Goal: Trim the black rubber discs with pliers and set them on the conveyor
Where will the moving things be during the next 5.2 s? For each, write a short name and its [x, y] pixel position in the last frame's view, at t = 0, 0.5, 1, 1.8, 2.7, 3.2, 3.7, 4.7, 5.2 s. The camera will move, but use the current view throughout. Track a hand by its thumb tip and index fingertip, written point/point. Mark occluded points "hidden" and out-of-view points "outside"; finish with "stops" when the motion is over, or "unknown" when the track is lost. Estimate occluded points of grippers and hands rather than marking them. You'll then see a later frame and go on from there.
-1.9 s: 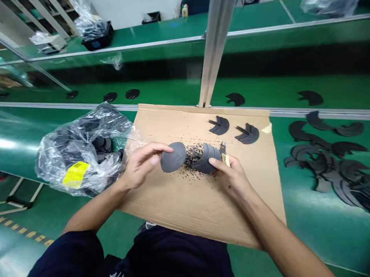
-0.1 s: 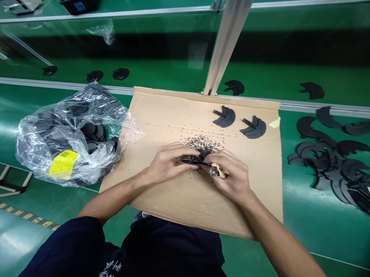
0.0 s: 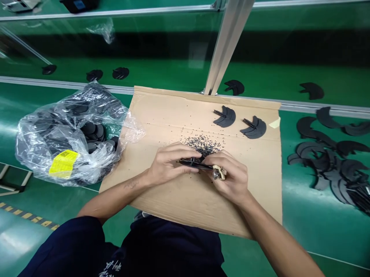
pliers with cream handles: [219, 172] [217, 172] [216, 177] [214, 178] [210, 164] [210, 164] [210, 165] [202, 179] [211, 165]
black rubber disc: [190, 162] [188, 166] [190, 165] [187, 174] [190, 161] [190, 162] [190, 163] [191, 160] [191, 163]
black crescent piece with stem: [205, 165] [202, 168] [203, 168] [199, 172] [198, 162] [198, 163] [198, 164] [200, 160] [203, 169]
left hand: [200, 169]/[204, 154] [198, 169]/[204, 162] [200, 174]/[206, 160] [197, 169]/[198, 172] [189, 163]/[202, 156] [191, 164]/[203, 158] [190, 165]/[202, 158] [185, 157]/[196, 154] [186, 161]/[200, 159]
right hand: [206, 167]/[204, 165] [202, 168]/[201, 164] [204, 169]/[202, 168] [199, 171]/[197, 172] [206, 161]/[206, 156] [210, 156]/[209, 155] [209, 159]/[207, 162] [204, 165]/[200, 166] [214, 157]/[208, 154]

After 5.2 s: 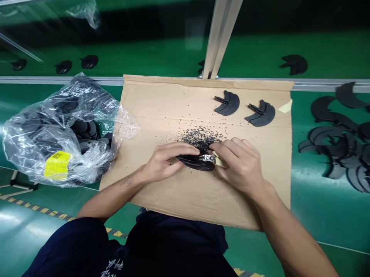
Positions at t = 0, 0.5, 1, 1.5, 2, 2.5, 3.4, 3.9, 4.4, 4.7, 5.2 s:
pliers with cream handles: [212, 158] [210, 163] [212, 154] [213, 151] [218, 148] [239, 159] [234, 146] [232, 148] [229, 149] [231, 151] [226, 152]
black rubber disc: [188, 160] [189, 166] [185, 163] [181, 96] [176, 53] [128, 47] stops
black crescent piece with stem: [202, 165] [203, 172] [203, 165] [190, 98] [160, 81] [119, 59] stops
black crescent piece with stem: [202, 66] [202, 66] [202, 66] [202, 66] [202, 66] [187, 60] [210, 143] [207, 151] stops
left hand: [184, 157]/[199, 154] [189, 162]/[201, 158] [191, 164]/[202, 154] [168, 82]/[174, 101] [181, 63]/[179, 58] [176, 65]/[176, 70] [84, 122]/[90, 125] [183, 149]/[187, 129] [188, 143]/[182, 127] [185, 140]/[184, 137] [191, 148]/[182, 146]
right hand: [215, 150]/[209, 147] [211, 151]/[211, 151] [223, 148]/[214, 149] [221, 149]/[218, 149] [225, 150]/[223, 150] [236, 150]/[225, 143] [213, 143]/[227, 152] [210, 148]/[221, 154] [208, 148]/[216, 152] [208, 148]/[217, 153] [204, 149]/[216, 155]

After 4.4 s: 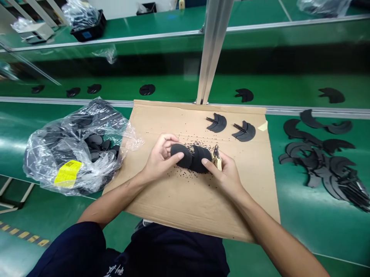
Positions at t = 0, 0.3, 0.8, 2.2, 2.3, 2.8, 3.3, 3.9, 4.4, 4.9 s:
pliers with cream handles: [217, 158] [218, 159] [215, 160] [209, 172] [208, 173] [205, 176] [211, 173] [208, 177] [203, 165] [201, 167]
black rubber disc: [181, 155] [182, 153] [187, 157] [181, 164] [181, 164] [185, 167] [181, 168] [181, 171] [180, 165] [182, 169]
black crescent piece with stem: [200, 159] [199, 160] [199, 159] [195, 166] [195, 167] [194, 169] [193, 168] [192, 170] [189, 165] [190, 168]
left hand: [184, 152]/[180, 140] [182, 150]/[181, 148] [187, 158]/[179, 156] [189, 171]/[193, 156] [189, 169]/[194, 157] [186, 168]/[194, 160] [180, 158]/[195, 164] [179, 163]/[195, 170] [189, 170]/[193, 159] [187, 171]/[194, 163]
right hand: [201, 157]/[207, 161] [200, 157]/[208, 161] [197, 158]/[207, 163] [196, 169]/[194, 166] [195, 169]/[193, 165] [197, 169]/[192, 168] [195, 169]/[194, 169] [195, 171]/[194, 170] [203, 163]/[199, 158] [202, 162]/[198, 160]

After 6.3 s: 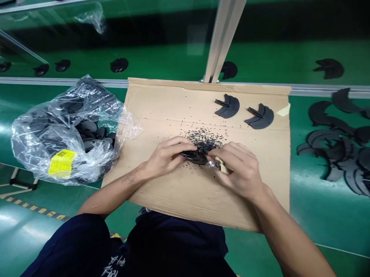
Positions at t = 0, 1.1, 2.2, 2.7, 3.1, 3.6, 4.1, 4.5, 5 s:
pliers with cream handles: [216, 164] [215, 153] [215, 156] [217, 159] [222, 154] [219, 156] [222, 156] [229, 151] [226, 151]
black rubber disc: [190, 155] [182, 151] [150, 64] stops
black crescent piece with stem: [200, 158] [199, 152] [157, 64] stops
black rubber disc: hidden hidden hidden hidden hidden hidden [113, 117] [188, 136] [187, 143]
black crescent piece with stem: [229, 69] [229, 69] [219, 69] [199, 145] [203, 146] [202, 147] [201, 150] [204, 152] [204, 157]
left hand: [184, 151]/[199, 149] [189, 155]/[191, 145] [214, 56]/[209, 53] [183, 136]/[187, 136] [114, 121]/[110, 122] [105, 134]/[104, 127] [116, 106]/[114, 110] [189, 136]/[187, 130] [181, 142]/[184, 149]
right hand: [212, 156]/[206, 156] [221, 150]/[215, 151] [221, 155]/[219, 157] [208, 155]/[205, 144] [208, 149]/[215, 156] [208, 151]/[215, 158] [207, 150]/[219, 159] [209, 148]/[217, 154] [210, 151]/[220, 158]

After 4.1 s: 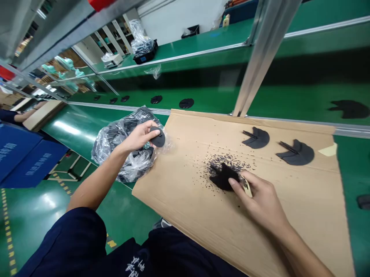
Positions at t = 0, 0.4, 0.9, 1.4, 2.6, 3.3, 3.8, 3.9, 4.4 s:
pliers with cream handles: [246, 185] [252, 181] [250, 180] [248, 184] [241, 190] [244, 202] [244, 207] [243, 206] [247, 202]
black rubber disc: [157, 137] [214, 160] [211, 166] [214, 173] [221, 183] [214, 179] [213, 181] stops
black crescent piece with stem: [224, 176] [227, 178] [227, 183] [227, 185] [227, 188] [231, 189] [229, 191] [228, 190] [228, 188]
left hand: [162, 130]/[158, 132] [214, 160]/[213, 155] [207, 164]/[208, 171] [218, 174]/[224, 158] [222, 187]/[234, 173] [223, 187]/[229, 176] [222, 189]/[228, 179] [223, 189]/[226, 179] [223, 192]/[229, 180]
right hand: [230, 176]/[242, 188] [232, 174]/[240, 183] [233, 177]/[243, 187] [229, 178]/[231, 185] [226, 183]/[228, 185] [230, 188]/[228, 187] [228, 190]/[226, 189] [227, 190]/[225, 189] [226, 189]/[227, 184]

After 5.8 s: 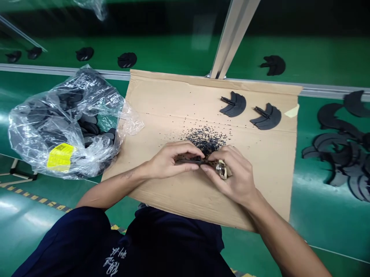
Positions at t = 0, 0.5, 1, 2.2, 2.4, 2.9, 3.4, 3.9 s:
pliers with cream handles: [222, 170] [216, 152] [209, 153] [213, 147] [214, 147] [202, 164] [216, 152] [210, 154]
black rubber disc: [188, 160] [182, 150] [185, 154] [186, 150] [189, 152] [184, 146] [189, 151] [189, 156]
black crescent piece with stem: [203, 162] [196, 150] [195, 154] [195, 147] [198, 149] [198, 147] [202, 155] [200, 160]
left hand: [199, 169]/[204, 155] [193, 151]/[200, 143] [192, 155]/[203, 147] [190, 150]/[203, 141] [193, 151]/[202, 143] [193, 149]/[193, 140] [189, 149]/[199, 143] [189, 153]/[201, 149]
right hand: [203, 165]/[210, 160] [213, 153]/[211, 137] [210, 157]/[210, 143] [213, 149]/[213, 136] [213, 149]/[214, 136] [202, 167]/[198, 154] [214, 154]/[213, 138] [214, 155]/[209, 142]

